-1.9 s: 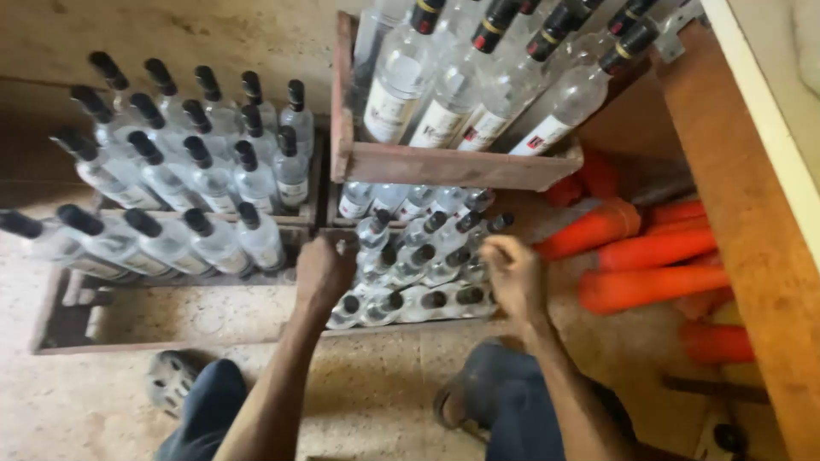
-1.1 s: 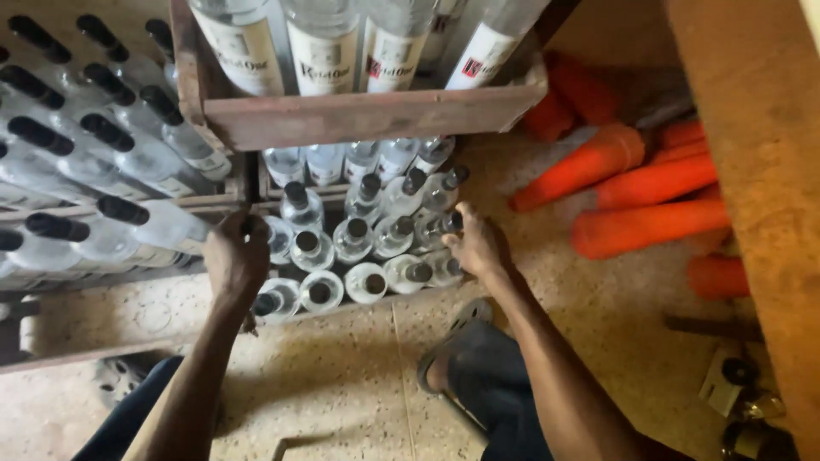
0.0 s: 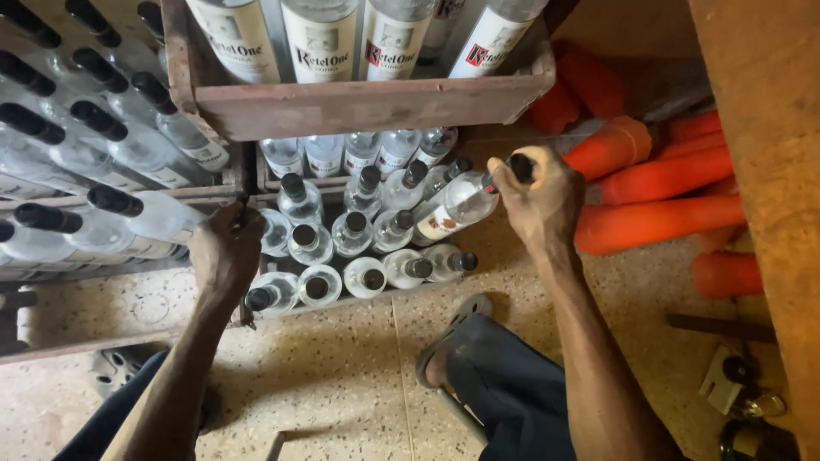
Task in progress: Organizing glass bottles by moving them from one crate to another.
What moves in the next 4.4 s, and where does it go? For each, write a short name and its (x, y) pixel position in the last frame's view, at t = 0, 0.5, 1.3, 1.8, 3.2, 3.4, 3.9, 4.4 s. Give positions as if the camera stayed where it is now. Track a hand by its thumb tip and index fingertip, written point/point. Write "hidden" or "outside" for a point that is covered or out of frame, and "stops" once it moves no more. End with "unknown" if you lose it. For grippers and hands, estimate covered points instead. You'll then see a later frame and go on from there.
clear glass bottle with black cap: (461, 205) (462, 204) (439, 220) (434, 226) (422, 227) stops
frosted glass bottle with black cap: (404, 187) (404, 187) (404, 187) (404, 187) (410, 173) (416, 167) (430, 162) (406, 177)
left hand: (261, 216)/(248, 205) (256, 215)/(249, 207) (256, 219)/(247, 208) (257, 241)/(239, 221) (280, 267)/(273, 250) (286, 265)/(277, 246) (280, 265)/(278, 243) (277, 266)/(272, 241)
right hand: (495, 167)/(514, 161) (504, 158)/(524, 161) (456, 202)/(466, 182) (449, 226)/(450, 207) (432, 129)/(452, 127) (446, 105)/(472, 111) (465, 94)/(502, 115) (419, 148)/(434, 139)

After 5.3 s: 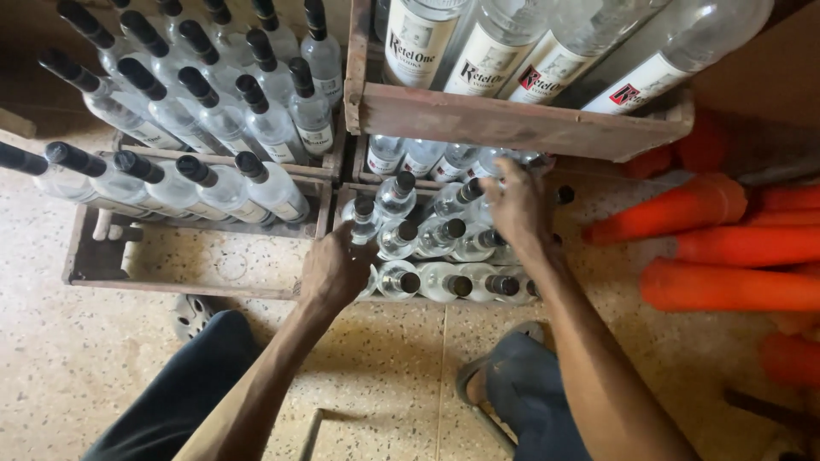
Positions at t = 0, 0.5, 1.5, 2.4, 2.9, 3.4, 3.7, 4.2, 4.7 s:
clear glass bottle with black cap: (452, 200) (448, 196) (465, 186) (453, 187) (451, 188) (454, 185) (451, 186) (452, 182) (451, 195)
left hand: (377, 249)/(366, 227) (383, 297)/(376, 280) (373, 295)/(369, 287) stops
right hand: (480, 184)/(487, 168) (462, 192)/(472, 178) (501, 147)/(513, 143) (478, 156)/(490, 140) (472, 161)/(483, 142) (488, 158)/(498, 145) (475, 156)/(485, 142) (490, 133)/(502, 127) (474, 159)/(475, 156)

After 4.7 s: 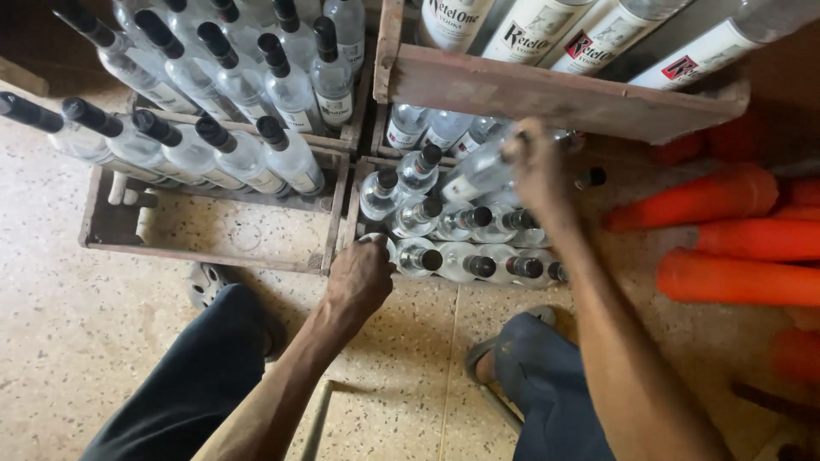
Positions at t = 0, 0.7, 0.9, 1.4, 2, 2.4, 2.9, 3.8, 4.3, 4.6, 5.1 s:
frosted glass bottle with black cap: (504, 264) (504, 264) (504, 264) (504, 264) (521, 258) (534, 257) (523, 263) (509, 269) stops
frosted glass bottle with black cap: (542, 268) (542, 268) (542, 268) hidden hidden hidden hidden hidden (545, 270) (550, 272) (594, 277)
left hand: (392, 272)/(386, 259) (394, 273)/(388, 261) (396, 270)/(390, 254) (405, 260)/(401, 250) (407, 262)/(401, 257) (408, 261)/(404, 252) (406, 262)/(401, 257) (388, 265)/(386, 258) (386, 267)/(383, 257) (394, 264)/(390, 255) (387, 264)/(377, 254)
right hand: (506, 136)/(506, 133) (481, 181)/(485, 162) (538, 159)/(541, 151) (522, 288)/(517, 252) (545, 256)/(556, 249) (573, 235)/(598, 252) (548, 276)/(549, 255) (535, 261)/(531, 262) (556, 279)/(556, 266) (568, 280)/(568, 263) (652, 277)/(647, 273)

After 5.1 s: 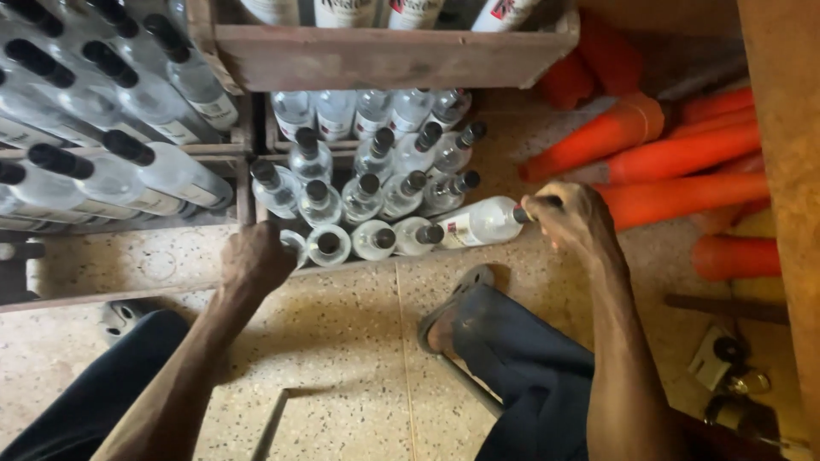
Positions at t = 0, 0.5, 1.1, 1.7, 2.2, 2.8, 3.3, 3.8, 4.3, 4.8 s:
frosted glass bottle with black cap: (484, 223) (474, 221) (451, 231) stops
left hand: (291, 257)/(282, 249) (289, 252)/(283, 249) (298, 258)/(294, 252) (294, 236)/(285, 215) (301, 227)/(283, 192) (311, 261)/(304, 242) (299, 266)/(298, 252) (269, 238)/(266, 246) (266, 253)/(272, 245) (281, 268)/(279, 264)
right hand: (532, 210)/(534, 209) (500, 211)/(502, 201) (468, 232)/(473, 219) (452, 181)/(455, 181) (340, 182)/(346, 178) (355, 167)/(361, 161) (324, 185)/(333, 173) (309, 191)/(325, 178) stops

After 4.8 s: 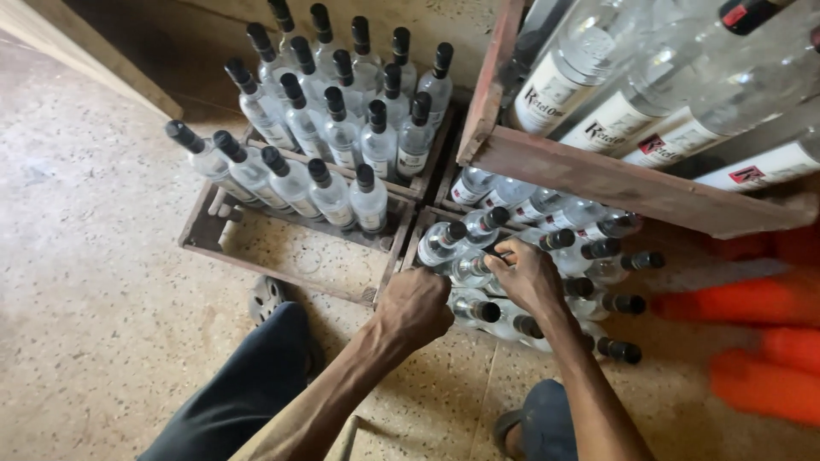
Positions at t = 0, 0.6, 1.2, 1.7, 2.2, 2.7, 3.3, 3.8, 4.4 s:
white-label glass bottle with black cap: (369, 200) (369, 200) (369, 200) (369, 200) (375, 204) stops
white-label glass bottle with black cap: (331, 195) (331, 195) (331, 195) (331, 195) (331, 195) (331, 195) (337, 201) (348, 199) (343, 196)
left hand: (433, 312)/(431, 308) (441, 308)/(440, 310) (443, 293)/(444, 290) (408, 192)/(398, 171) (385, 194)/(379, 189) (401, 193)/(397, 187) (345, 186)/(334, 173) (355, 178)/(346, 163) (303, 172)/(294, 154)

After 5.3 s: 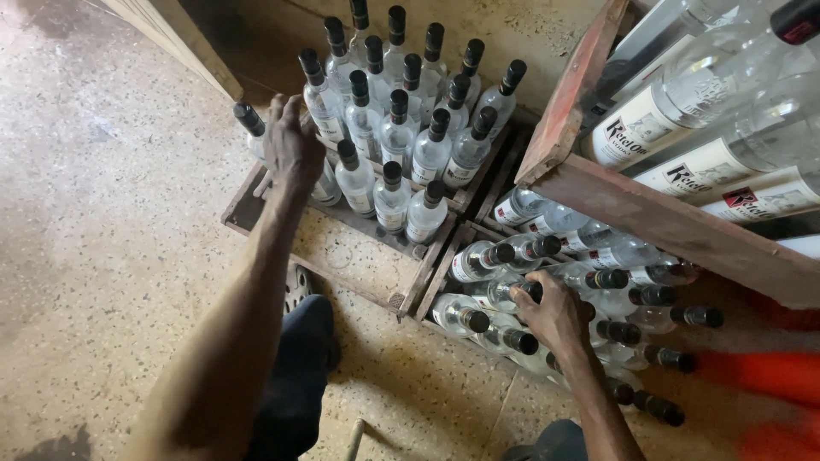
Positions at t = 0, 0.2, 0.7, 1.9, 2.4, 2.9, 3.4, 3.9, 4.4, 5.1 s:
white-label glass bottle with black cap: (322, 179) (316, 174) (324, 171) (327, 158) stops
white-label glass bottle with black cap: (259, 138) (259, 138) (259, 138) (289, 155) (294, 149) stops
left hand: (311, 125)/(306, 98) (312, 147)/(299, 120) (315, 135)/(314, 136) (268, 118)/(271, 116) (267, 102)/(278, 104) (474, 260)/(462, 237) (391, 243)/(389, 214) (430, 245)/(427, 257) (463, 262)/(469, 248) (504, 254)/(497, 249)
right hand: (515, 294)/(528, 280) (515, 295)/(527, 281) (513, 292)/(524, 281) (511, 292)/(523, 283) (509, 291)/(521, 285) (511, 292)/(527, 280) (525, 292)/(541, 280) (546, 262)/(550, 262) (548, 253)/(546, 257) (686, 185)/(701, 170)

